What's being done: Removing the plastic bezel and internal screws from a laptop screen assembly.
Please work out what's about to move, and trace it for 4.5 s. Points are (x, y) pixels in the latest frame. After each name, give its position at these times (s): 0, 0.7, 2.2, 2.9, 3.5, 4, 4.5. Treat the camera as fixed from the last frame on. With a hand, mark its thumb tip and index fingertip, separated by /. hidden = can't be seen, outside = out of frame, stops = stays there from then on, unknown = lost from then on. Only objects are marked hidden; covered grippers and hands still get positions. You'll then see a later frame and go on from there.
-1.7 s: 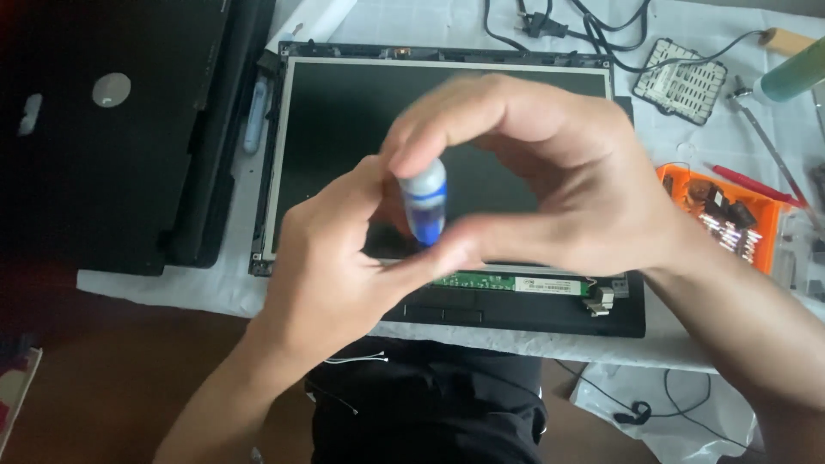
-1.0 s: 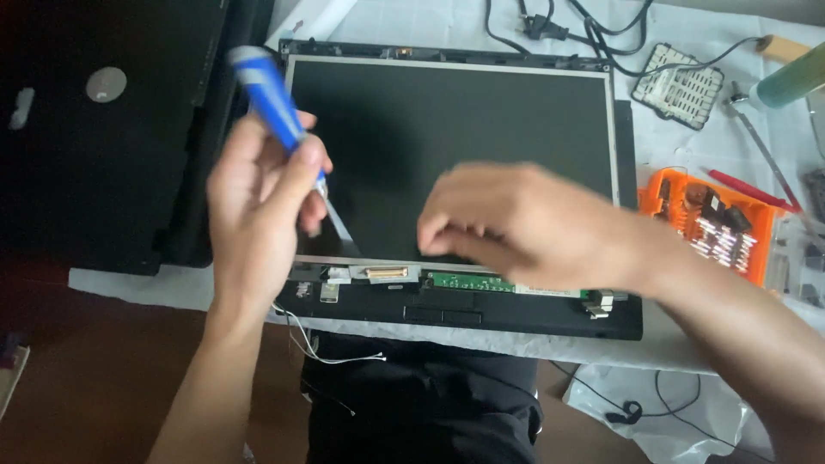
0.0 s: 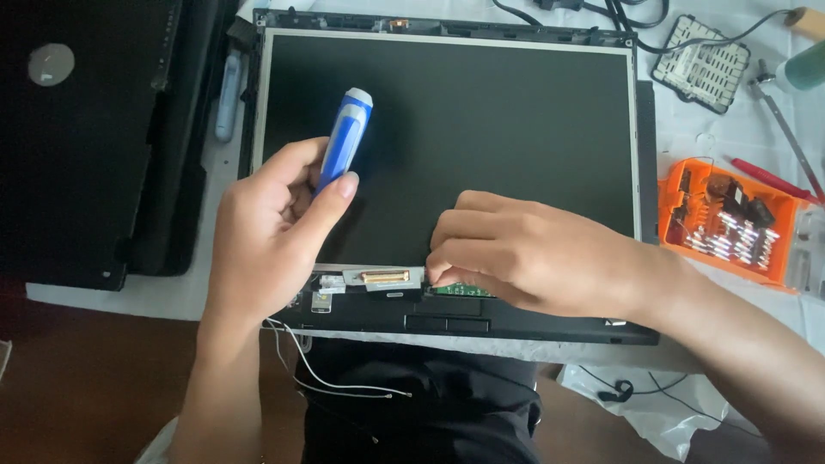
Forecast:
blue and grey screwdriver: (338, 155) (340, 156) (341, 156) (325, 156) (310, 145) (226, 149) (249, 167)
display ribbon cable with metal connector: (384, 278) (384, 278) (384, 278) (384, 278) (384, 278) (375, 349) (381, 355)
left hand: (356, 191)/(346, 155) (358, 196)/(347, 159) (355, 193)/(350, 161) (337, 183)/(327, 146) (324, 175)/(322, 134) (253, 178)/(260, 136) (297, 203)/(278, 157)
right hand: (442, 284)/(441, 280) (438, 279)/(444, 282) (436, 281)/(446, 277) (727, 202)/(715, 212) (726, 183)/(715, 187) (407, 379)/(410, 378) (405, 366)/(401, 361)

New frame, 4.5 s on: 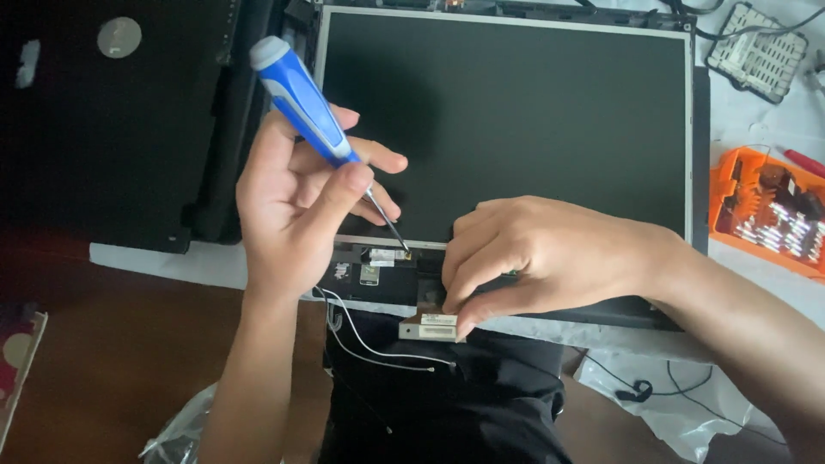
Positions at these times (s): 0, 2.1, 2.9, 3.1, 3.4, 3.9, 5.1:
blue and grey screwdriver: (326, 135) (329, 140) (325, 160) (328, 161) (329, 150) (330, 154) (428, 207)
display ribbon cable with metal connector: (432, 329) (484, 261) (440, 325) (440, 325) (439, 325) (439, 325) (447, 283)
left hand: (369, 173)/(352, 128) (366, 171)/(353, 129) (367, 192)/(354, 148) (370, 193)/(355, 148) (368, 183)/(354, 138) (376, 188)/(359, 145) (452, 258)/(413, 171)
right hand: (461, 336)/(456, 333) outside (439, 309)/(425, 242) (439, 309)/(424, 241) (439, 310)/(424, 242) (439, 310)/(422, 242) (423, 266)/(372, 169)

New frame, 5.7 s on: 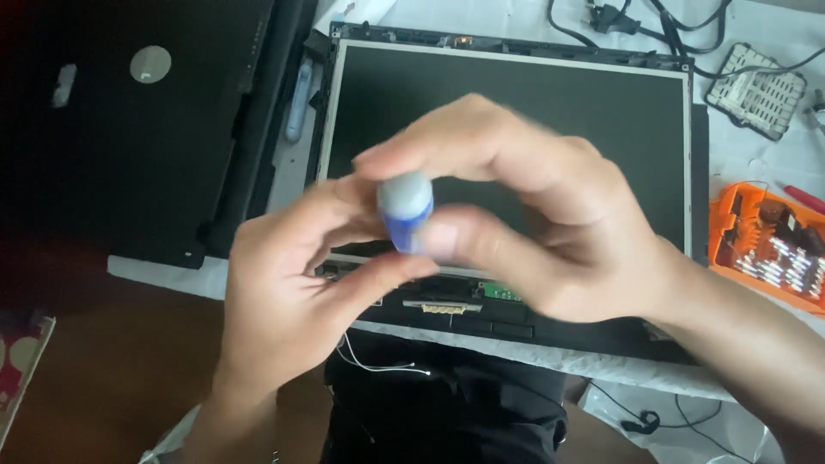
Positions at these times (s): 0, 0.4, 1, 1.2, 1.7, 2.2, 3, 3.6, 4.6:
blue and grey screwdriver: (406, 219) (424, 253) (405, 236) (420, 255) (426, 236) (413, 221) (428, 243) (419, 211) (441, 231)
left hand: (427, 271)/(404, 206) (444, 277)/(397, 239) (420, 292)/(418, 243) (424, 284)/(410, 266) (437, 296)/(430, 206) (434, 276)/(434, 237) (442, 286)/(418, 218) (445, 275)/(411, 212) (430, 298)/(436, 234)
right hand: (412, 280)/(385, 161) (403, 303)/(380, 233) (402, 255)/(359, 194) (385, 320)/(356, 205) (409, 271)/(378, 164) (394, 281)/(386, 194) (410, 294)/(399, 211) (412, 282)/(401, 163) (407, 279)/(367, 127)

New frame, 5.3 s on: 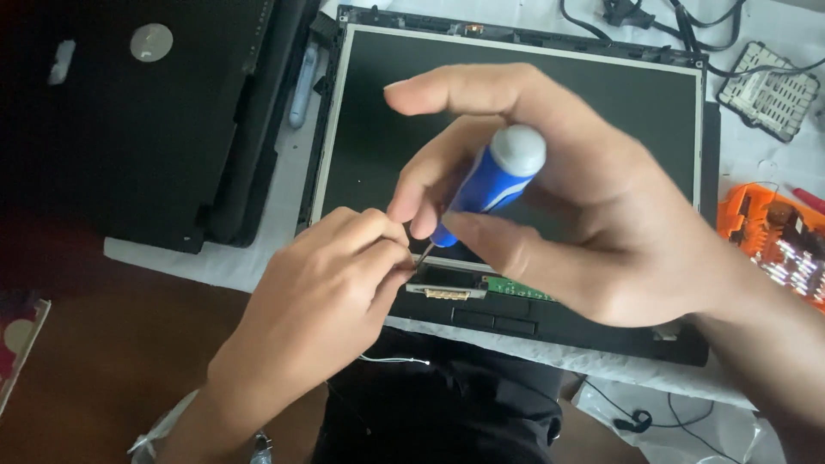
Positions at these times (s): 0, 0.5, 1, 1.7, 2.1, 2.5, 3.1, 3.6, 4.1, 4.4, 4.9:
blue and grey screwdriver: (474, 196) (547, 246) (526, 228) (535, 225) (580, 182) (496, 174) (479, 175) (473, 187) (452, 211) (450, 236) (421, 215)
display ribbon cable with metal connector: (446, 293) (439, 340) (442, 330) (457, 305) (449, 287) (438, 340) (436, 337) (437, 337) (446, 303) stops
left hand: (406, 266)/(402, 263) (404, 263)/(403, 267) (401, 269)/(404, 270) (397, 275)/(407, 259) (426, 285)/(415, 263) (446, 318)/(421, 246) (444, 319)/(433, 254) (444, 320)/(433, 256) (411, 260)/(438, 221) (440, 275)/(434, 246) (433, 268)/(435, 232)
right hand: (462, 222)/(409, 100) (526, 261)/(505, 193) (517, 221)/(503, 176) (527, 213)/(514, 168) (579, 167)/(578, 95) (480, 167)/(488, 92) (456, 179)/(462, 98) (437, 203)/(448, 114) (410, 258)/(397, 176) (425, 278)/(367, 205) (445, 235)/(386, 170)

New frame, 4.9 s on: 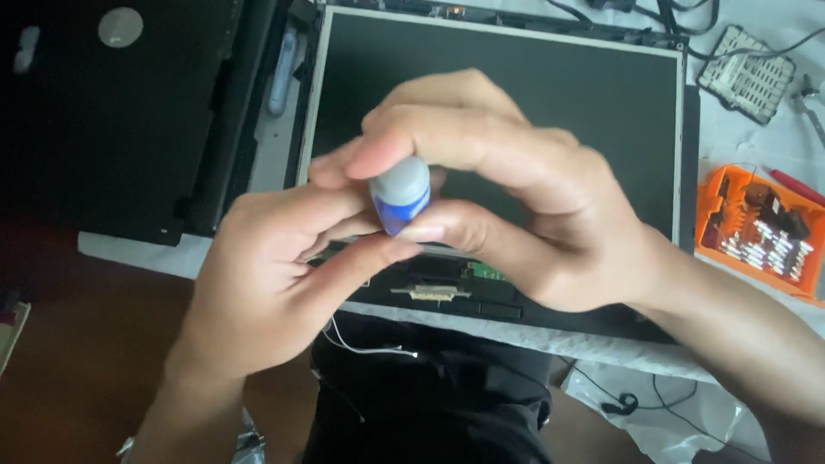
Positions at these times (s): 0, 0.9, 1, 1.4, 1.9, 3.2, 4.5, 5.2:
blue and grey screwdriver: (401, 202) (415, 186) (408, 211) (420, 224) (431, 182) (441, 187) (434, 188) (439, 174)
display ribbon cable with metal connector: (432, 293) (432, 293) (432, 293) (432, 293) (432, 293) (428, 335) stops
left hand: (416, 258)/(417, 221) (431, 250)/(429, 184) (443, 257)/(400, 205) (439, 266)/(394, 215) (412, 284)/(406, 234) (430, 326)/(402, 256) (420, 319)/(398, 258) (421, 319)/(399, 259)
right hand: (423, 220)/(363, 156) (431, 207)/(394, 114) (407, 273)/(373, 187) (406, 291)/(362, 190) (415, 231)/(401, 119) (436, 204)/(403, 113) (426, 203)/(399, 111) (430, 196)/(404, 89)

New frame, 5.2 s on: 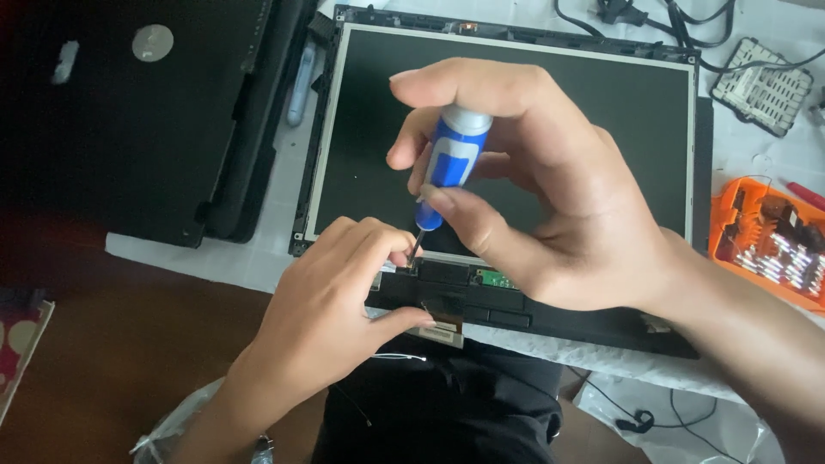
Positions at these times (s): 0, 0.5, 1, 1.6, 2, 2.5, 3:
blue and grey screwdriver: (446, 175) (450, 193) (463, 195) (459, 173) (502, 133) (587, 130) (583, 132)
display ribbon cable with metal connector: (438, 333) (440, 299) stops
left hand: (428, 319)/(408, 260) (419, 266)/(430, 234) (437, 261)/(436, 237) (425, 255)/(427, 230) (395, 272)/(397, 264) (393, 264)/(394, 268) (383, 261)/(400, 255)
right hand: (437, 197)/(413, 94) (438, 213)/(429, 159) (437, 220)/(398, 127) (425, 216)/(396, 88) (473, 151)/(472, 36) (621, 85)/(615, 47) (615, 88)/(607, 54)

